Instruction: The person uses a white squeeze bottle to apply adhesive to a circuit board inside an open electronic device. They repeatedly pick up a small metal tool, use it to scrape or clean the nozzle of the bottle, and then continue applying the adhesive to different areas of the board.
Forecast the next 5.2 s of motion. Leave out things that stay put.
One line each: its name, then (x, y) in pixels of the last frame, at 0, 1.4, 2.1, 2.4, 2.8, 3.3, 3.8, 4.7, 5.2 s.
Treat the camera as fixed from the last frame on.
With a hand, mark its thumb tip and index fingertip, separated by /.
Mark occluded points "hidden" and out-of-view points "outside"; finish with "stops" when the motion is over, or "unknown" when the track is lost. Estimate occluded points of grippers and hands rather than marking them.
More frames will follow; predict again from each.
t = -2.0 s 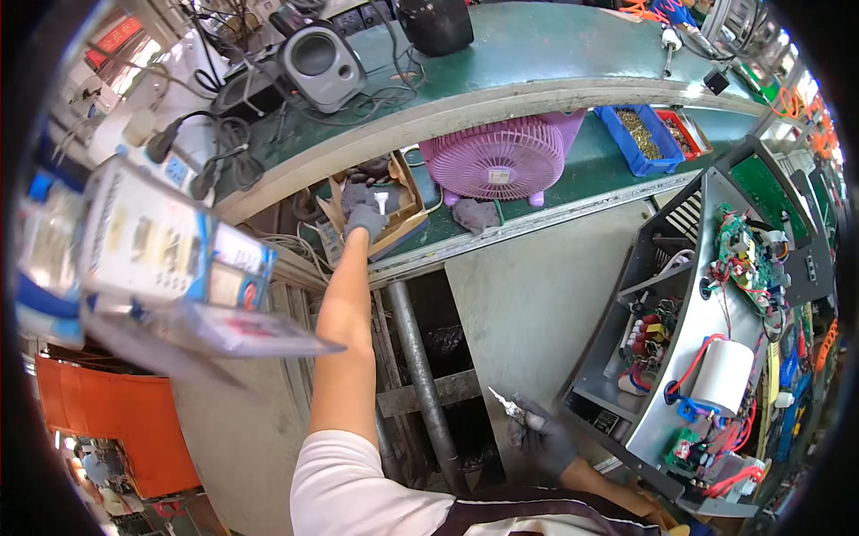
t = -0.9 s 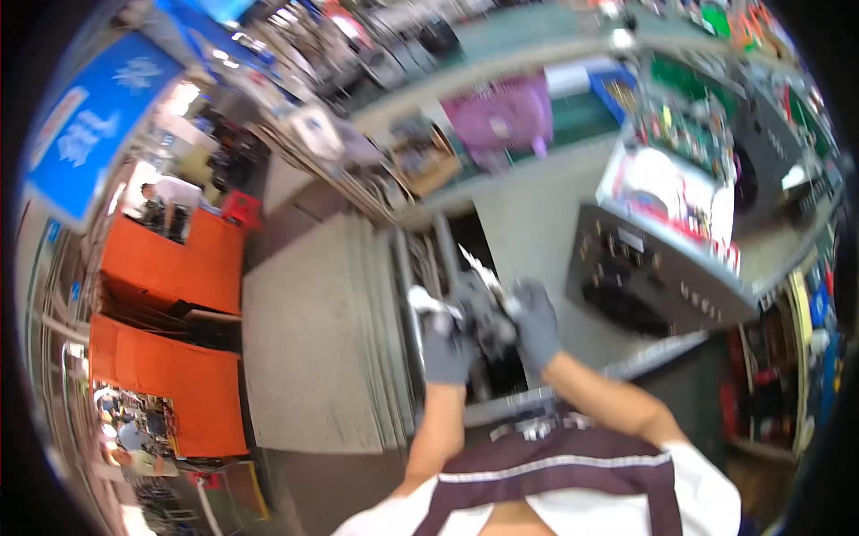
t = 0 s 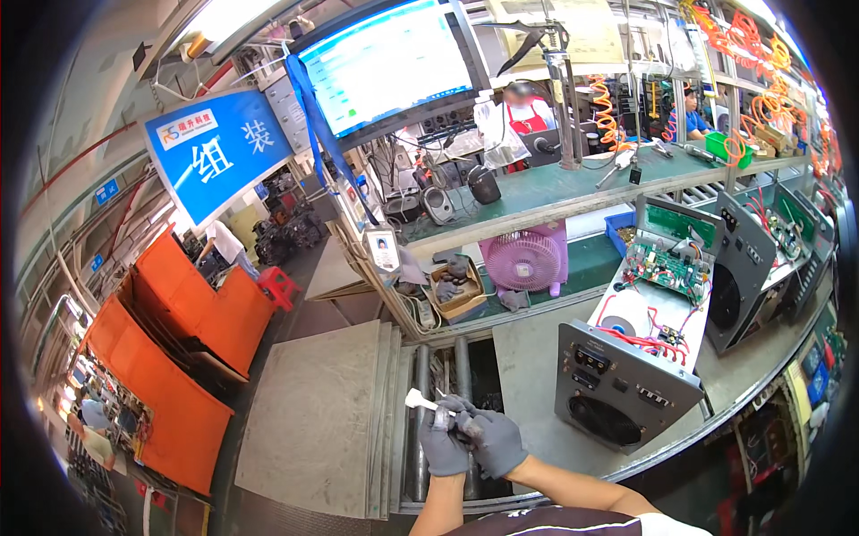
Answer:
small screwdriver with glue-stained handle: hidden (473, 427) (492, 431) (475, 439) (514, 443) (547, 444) (546, 440) (552, 442) (670, 459)
white nozzle cap: (420, 401) (417, 378) (386, 395) (389, 393) (392, 391) (440, 426) (458, 438) (470, 441) (616, 464)
loose gray work glove: (458, 414) (450, 408) (430, 414) (442, 417) (418, 417) (474, 449) (485, 440) hidden hidden
left hand: (442, 407)/(455, 409) (416, 382)/(425, 392) (394, 394)/(407, 398) (415, 402)/(431, 405) (392, 400)/(401, 407) (455, 432)/(463, 435) (468, 448)/(471, 447) (487, 456)/(494, 453) (629, 480)/(630, 471)
right hand: (466, 436)/(460, 422) (483, 437)/(480, 425) (505, 438)/(508, 432) (486, 446)/(488, 440) (525, 448)/(529, 442) (558, 450)/(560, 446) (558, 444)/(558, 441) (574, 444)/(565, 441) (692, 457)/(680, 455)

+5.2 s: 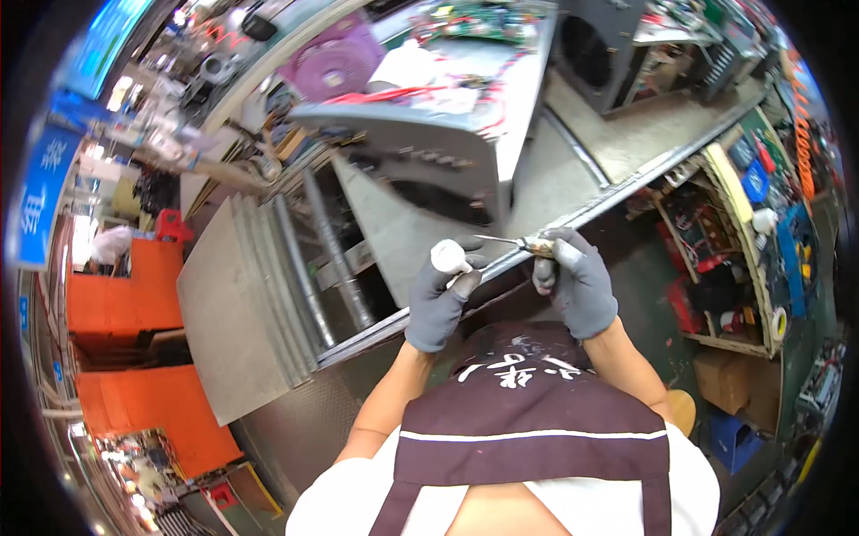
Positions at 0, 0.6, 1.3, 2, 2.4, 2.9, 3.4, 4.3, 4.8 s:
small screwdriver with glue-stained handle: (532, 245) (740, 286) (716, 280) (672, 269) (674, 279) (686, 265) (724, 242) (760, 179) (776, 170)
white nozzle cap: (451, 259) (671, 200) (641, 214) (634, 223) (643, 217) (642, 216) (688, 187) (727, 126) (746, 121)
left hand: (477, 279)/(478, 265) (690, 234)/(686, 225) (652, 224)/(659, 228) (655, 251)/(657, 243) (659, 250)/(663, 243) (660, 239)/(662, 236) (702, 208)/(705, 211) (727, 126)/(733, 136) (750, 127)/(754, 137)
right hand: (565, 242)/(546, 239) (749, 306)/(759, 295) (717, 298)/(735, 290) (689, 275)/(677, 273) (689, 285)/(677, 286) (691, 281)/(696, 278) (738, 256)/(731, 249) (766, 191)/(764, 188) (781, 181)/(781, 179)

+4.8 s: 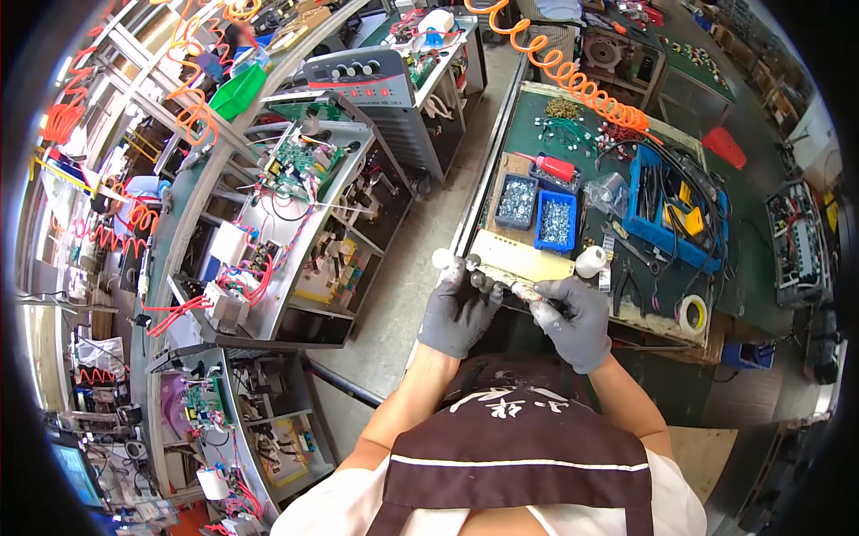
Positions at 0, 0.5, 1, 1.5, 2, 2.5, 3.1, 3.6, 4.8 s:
small screwdriver with glue-stained handle: (523, 292) (556, 265) (554, 266) (529, 277) (539, 280) (535, 285) (536, 288) (546, 279) (568, 275)
white nozzle cap: (443, 260) (473, 241) (471, 244) (450, 253) (465, 260) (469, 257) (472, 270) (478, 263) (491, 244)
left hand: (454, 260)/(468, 267) (486, 242)/(499, 245) (491, 247)/(503, 245) (472, 261)/(486, 256) (464, 261)/(482, 269) (471, 259)/(487, 266) (492, 276)/(495, 274) (484, 266)/(496, 272) (505, 247)/(514, 250)
right hand: (538, 304)/(541, 293) (576, 275)/(578, 263) (572, 275)/(572, 261) (552, 280)/(537, 277) (563, 277)/(547, 277) (556, 293)/(549, 281) (553, 292)/(544, 283) (567, 281)/(553, 277) (587, 276)/(573, 271)

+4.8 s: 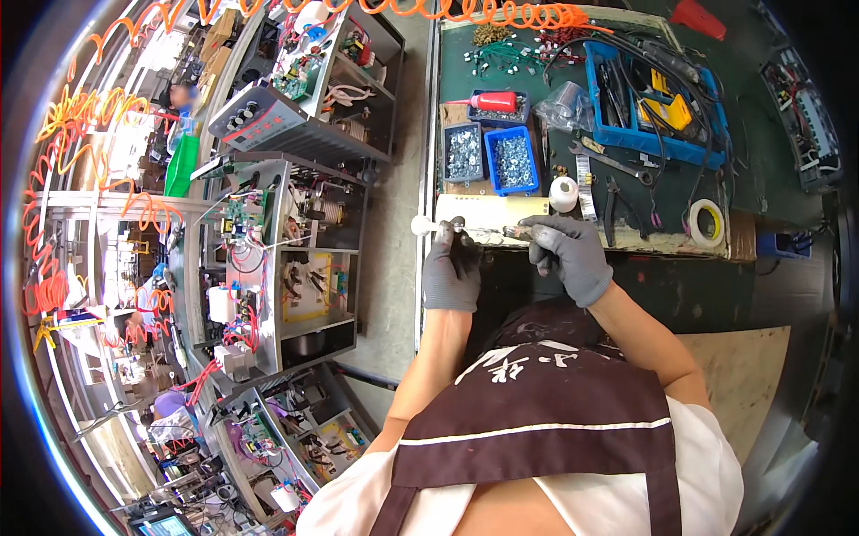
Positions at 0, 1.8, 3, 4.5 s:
small screwdriver with glue-stained handle: (517, 233) (564, 87) (562, 135) (562, 135)
white nozzle cap: (425, 226) (499, 201) (587, 188) (571, 156)
white squeeze bottle: (564, 193) (564, 193) (572, 199) (582, 196)
left hand: (442, 224)/(453, 222) (519, 215)/(523, 213) (583, 217)/(553, 189) (592, 199)/(592, 171)
right hand: (537, 231)/(522, 227) (571, 99)/(577, 84) (592, 197)/(583, 174) (586, 178)/(564, 154)

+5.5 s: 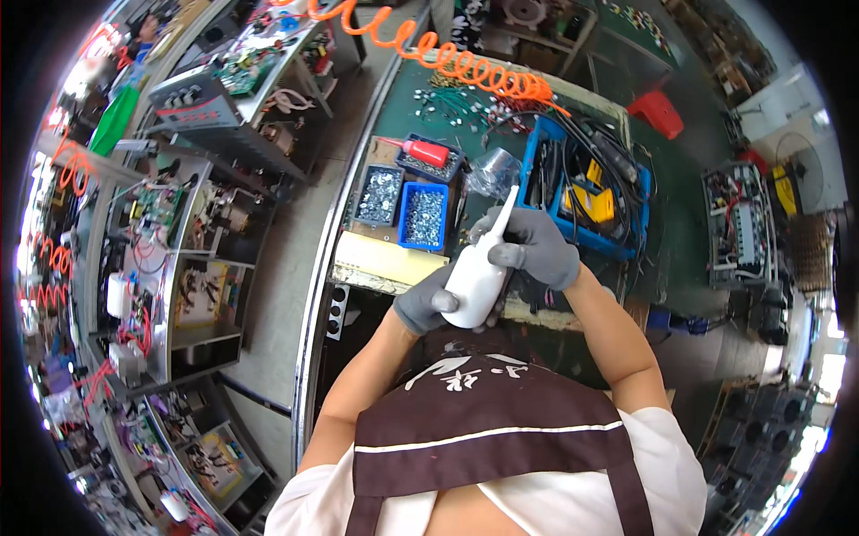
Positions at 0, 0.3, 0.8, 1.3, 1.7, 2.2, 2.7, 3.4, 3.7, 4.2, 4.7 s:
white nozzle cap: (501, 222) (483, 239) (313, 296) (186, 431) (150, 470) (120, 435) (134, 446) (133, 444) (133, 444) (133, 448) (137, 450)
white squeeze bottle: (474, 284) (463, 303) (353, 349) (229, 454) (180, 484) (118, 427) (140, 448) (139, 446) (139, 446) (140, 450) (131, 447)
left hand: (464, 307)/(500, 274) (477, 331)/(483, 278) (350, 356)/(357, 316) (219, 464)/(213, 433) (187, 502)/(171, 473) outside outside outside outside outside outside
right hand: (490, 257)/(478, 238) (478, 274)/(460, 252) (368, 301)/(341, 268) (255, 456)/(228, 468) (203, 480)/(179, 487) (122, 445)/(105, 405) (144, 441)/(131, 455) (142, 443)/(133, 454) (145, 444)/(134, 455) (141, 450)/(138, 459) (133, 459)/(123, 441)

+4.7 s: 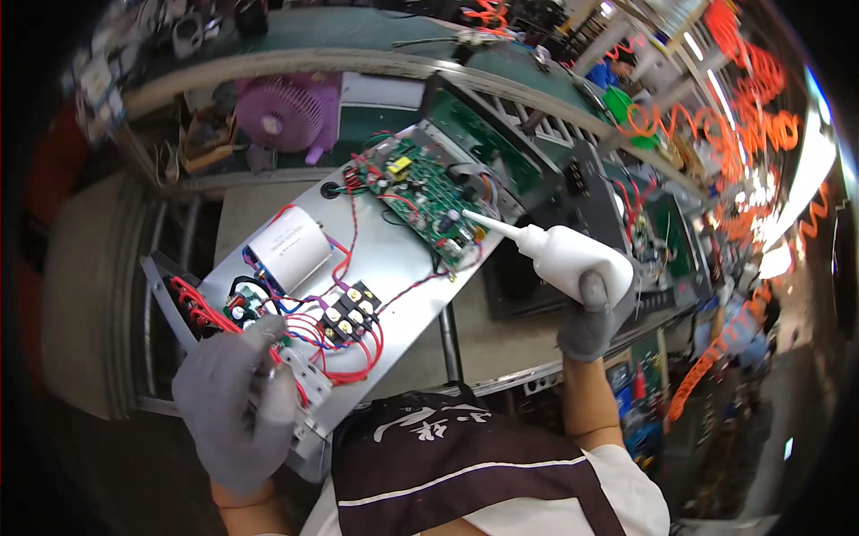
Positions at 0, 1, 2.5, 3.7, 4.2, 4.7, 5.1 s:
small screwdriver with glue-stained handle: hidden (650, 449) (629, 441) (668, 401) (678, 430) stops
white nozzle cap: (513, 233) (602, 384) (618, 420) (596, 440) (588, 446) (581, 445) (580, 445)
white squeeze bottle: (582, 265) (580, 418) (610, 439) (590, 451) (581, 459) (573, 460) (572, 459)
left hand: (290, 395)/(278, 340) (594, 415)/(585, 417) (613, 444)/(609, 429) (593, 458)/(592, 446) (585, 469)/(581, 454) (579, 469)/(573, 455) (577, 469)/(570, 456)
right hand: (586, 274)/(599, 256) (574, 426)/(566, 417) (621, 452)/(622, 452) (673, 410)/(670, 406) (674, 426)/(678, 417) (668, 428)/(669, 422) (651, 427)/(645, 419)

